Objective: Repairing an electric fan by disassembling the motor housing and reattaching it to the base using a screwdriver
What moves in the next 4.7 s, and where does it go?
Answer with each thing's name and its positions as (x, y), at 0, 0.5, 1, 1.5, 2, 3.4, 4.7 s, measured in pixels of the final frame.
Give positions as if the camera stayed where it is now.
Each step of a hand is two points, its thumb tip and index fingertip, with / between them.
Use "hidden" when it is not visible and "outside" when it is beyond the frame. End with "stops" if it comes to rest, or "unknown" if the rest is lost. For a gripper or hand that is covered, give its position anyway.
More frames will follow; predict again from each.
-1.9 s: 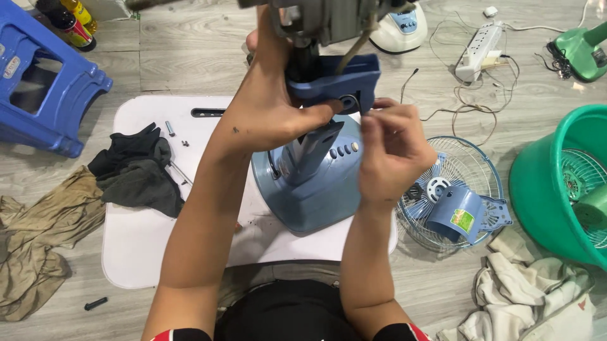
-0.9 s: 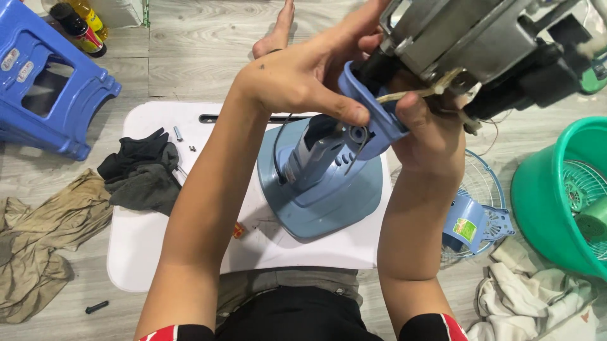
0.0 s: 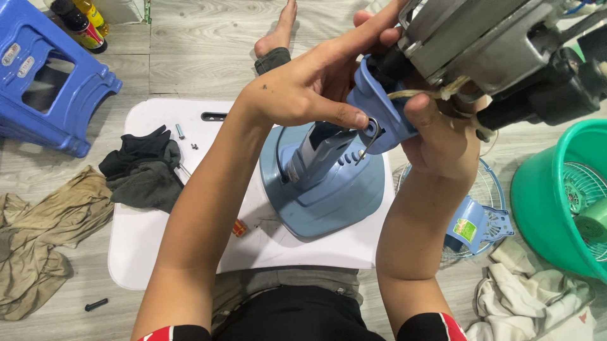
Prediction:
metal fan motor with blue neck bracket: (484, 49) (481, 45) (494, 35) (492, 74) (479, 91) (440, 91) (358, 121)
blue fan base with column: (322, 176) (322, 176) (324, 178) (310, 164) (306, 164) (301, 173) (307, 176)
left hand: (363, 138)/(400, 10) (359, 130)/(388, 10) (350, 180)/(357, 143) (372, 173)/(360, 128) (373, 167)/(360, 124) (368, 166)/(355, 130) (343, 151)/(334, 147)
right hand: (414, 105)/(433, 52) (418, 93)/(432, 37) (421, 86)/(432, 14) (367, 106)/(435, 47) (354, 125)/(393, 118) (344, 125)/(375, 111) (345, 114)/(359, 117)

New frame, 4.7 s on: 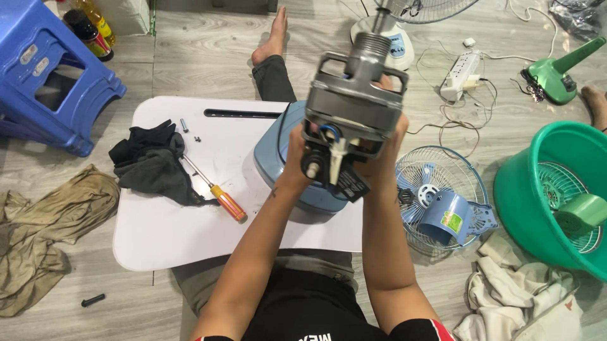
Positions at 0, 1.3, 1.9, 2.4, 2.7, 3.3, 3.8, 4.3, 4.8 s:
metal fan motor with blue neck bracket: (353, 106) (304, 91) (248, 73) (250, 73) (270, 69) (297, 65) (289, 75) (221, 92) (242, 90)
blue fan base with column: (308, 159) (333, 173) (321, 166) (318, 166) (318, 164) (311, 162) (312, 160) (309, 157) (312, 154)
left hand: (340, 139)/(332, 136) (322, 162)/(292, 116) (254, 133)/(250, 127) (237, 129)/(228, 100) (265, 126)/(245, 87) (311, 110)/(284, 53) (300, 109)/(281, 74) (221, 107)/(217, 97) (259, 113)/(248, 90)
right hand: (341, 101)/(354, 102) (325, 139)/(337, 69) (267, 139)/(339, 81) (256, 114)/(342, 61) (264, 111)/(331, 63) (267, 113)/(339, 70) (263, 129)/(344, 75) (251, 121)/(315, 75) (263, 117)/(317, 79)

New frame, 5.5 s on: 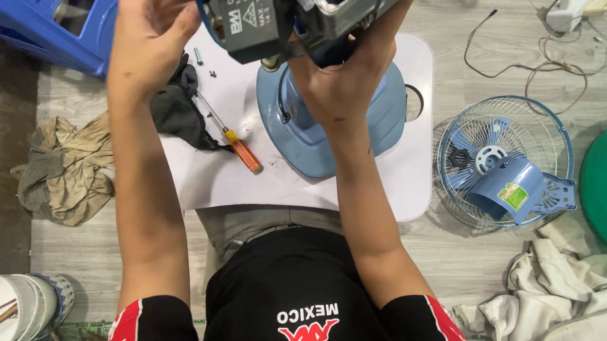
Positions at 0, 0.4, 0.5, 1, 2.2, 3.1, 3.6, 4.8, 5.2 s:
metal fan motor with blue neck bracket: (299, 19) (316, 16) (315, 9) (287, 14) (266, 30) (273, 31) (277, 30) (290, 27) (295, 23)
blue fan base with column: (329, 114) (331, 113) (332, 114) (335, 119) (338, 125) (330, 126) stops
left hand: (198, 25)/outside (202, 64)/(203, 48) (202, 61)/(202, 50) (216, 73)/(213, 59) (320, 92)/(321, 86) (325, 66)/(302, 24) (330, 76)/(316, 53) (330, 100)/(314, 44) (345, 60)/(333, 32)
right hand: (290, 30)/outside (289, 34)/outside (287, 42)/outside (286, 65)/outside (360, 51)/outside (360, 46)/outside (360, 50)/outside (349, 51)/outside (336, 62)/outside

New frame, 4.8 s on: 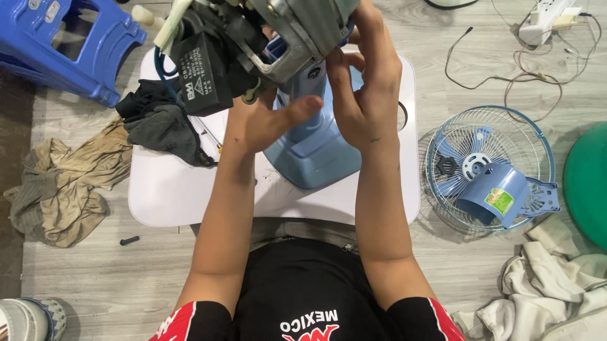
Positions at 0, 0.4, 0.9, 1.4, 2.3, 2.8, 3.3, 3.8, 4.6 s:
metal fan motor with blue neck bracket: (275, 38) (279, 34) (265, 35) (265, 37) (273, 37) (279, 29) (287, 11) (290, 16) outside
blue fan base with column: (315, 128) (318, 127) (320, 127) (324, 127) (328, 122) (319, 118) (318, 133) (299, 170) (326, 167)
red and yellow screwdriver: (218, 145) (218, 145) (218, 145) (218, 145) (218, 145) (219, 142) (263, 222) (397, 218) (437, 163)
left hand: (315, 103)/(299, 53) (327, 66)/(315, 41) (323, 61)/(315, 51) (314, 68)/(304, 52) (326, 66)/(306, 41) (332, 56)/(313, 29) (274, 34)/(280, 16) (248, 12)/outside (283, 108)/(318, 39)
right hand: (331, 58)/(343, 1) (319, 69)/(368, 5) (311, 79)/(326, 69) (307, 86)/(331, 69) (266, 164)/(263, 147) (253, 192)/(242, 162) (277, 235)/(265, 217) (403, 230)/(385, 213) (416, 187)/(411, 154)

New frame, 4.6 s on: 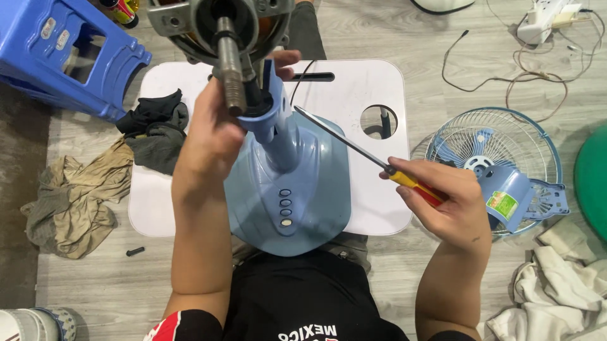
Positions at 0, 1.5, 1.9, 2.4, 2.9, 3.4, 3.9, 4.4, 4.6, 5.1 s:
metal fan motor with blue neck bracket: (223, 24) (207, 36) (209, 39) (208, 41) (209, 41) (222, 37) (218, 42) (235, 33) (246, 32) (263, 25)
blue fan base with column: (287, 180) (292, 179) (289, 179) (288, 179) (287, 179) (286, 180) (277, 188) (265, 194) (250, 199) (238, 203)
red and yellow screwdriver: (394, 173) (404, 164) (403, 163) (400, 163) (398, 163) (384, 163) (417, 165) (356, 157) (343, 162) (343, 162)
left hand: (236, 127)/(277, 58) (276, 131)/(277, 53) (276, 131)/(279, 57) (275, 130)/(279, 56) (276, 128)/(278, 56) (280, 125)/(280, 57) (276, 143)/(278, 82) (285, 153)/(271, 82) (283, 155)/(267, 86) (232, 110)/(246, 97)
right hand: (398, 194)/(390, 161) (414, 189)/(400, 162) (416, 186)/(405, 163) (411, 183)/(401, 162) (411, 183)/(401, 162) (404, 179)/(388, 165) (427, 181)/(417, 152) (354, 164)/(356, 147) (337, 150)/(345, 118) (214, 138)/(252, 77)

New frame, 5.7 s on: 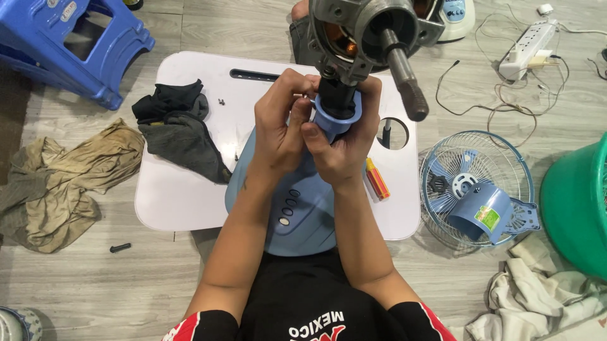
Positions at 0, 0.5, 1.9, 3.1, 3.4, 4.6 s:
metal fan motor with blue neck bracket: (372, 28) (364, 31) (356, 35) (284, 41) (281, 28) (244, 35)
blue fan base with column: (296, 189) (298, 194) (314, 197) (331, 186) (339, 180) (327, 179)
silver bolt: (309, 100) hidden (327, 150) (373, 114) (351, 120) (349, 110)
left hand: (308, 99)/(320, 98) (305, 102)/(316, 111) (326, 155)/(337, 149) (319, 149)/(271, 85) (325, 147)/(267, 46) (294, 151)/(255, 89)
right hand: (299, 124)/(336, 78) (296, 130)/(330, 88) (327, 172)/(380, 90) (369, 123)/(375, 95) (339, 125)/(359, 117) (343, 120)/(361, 114)

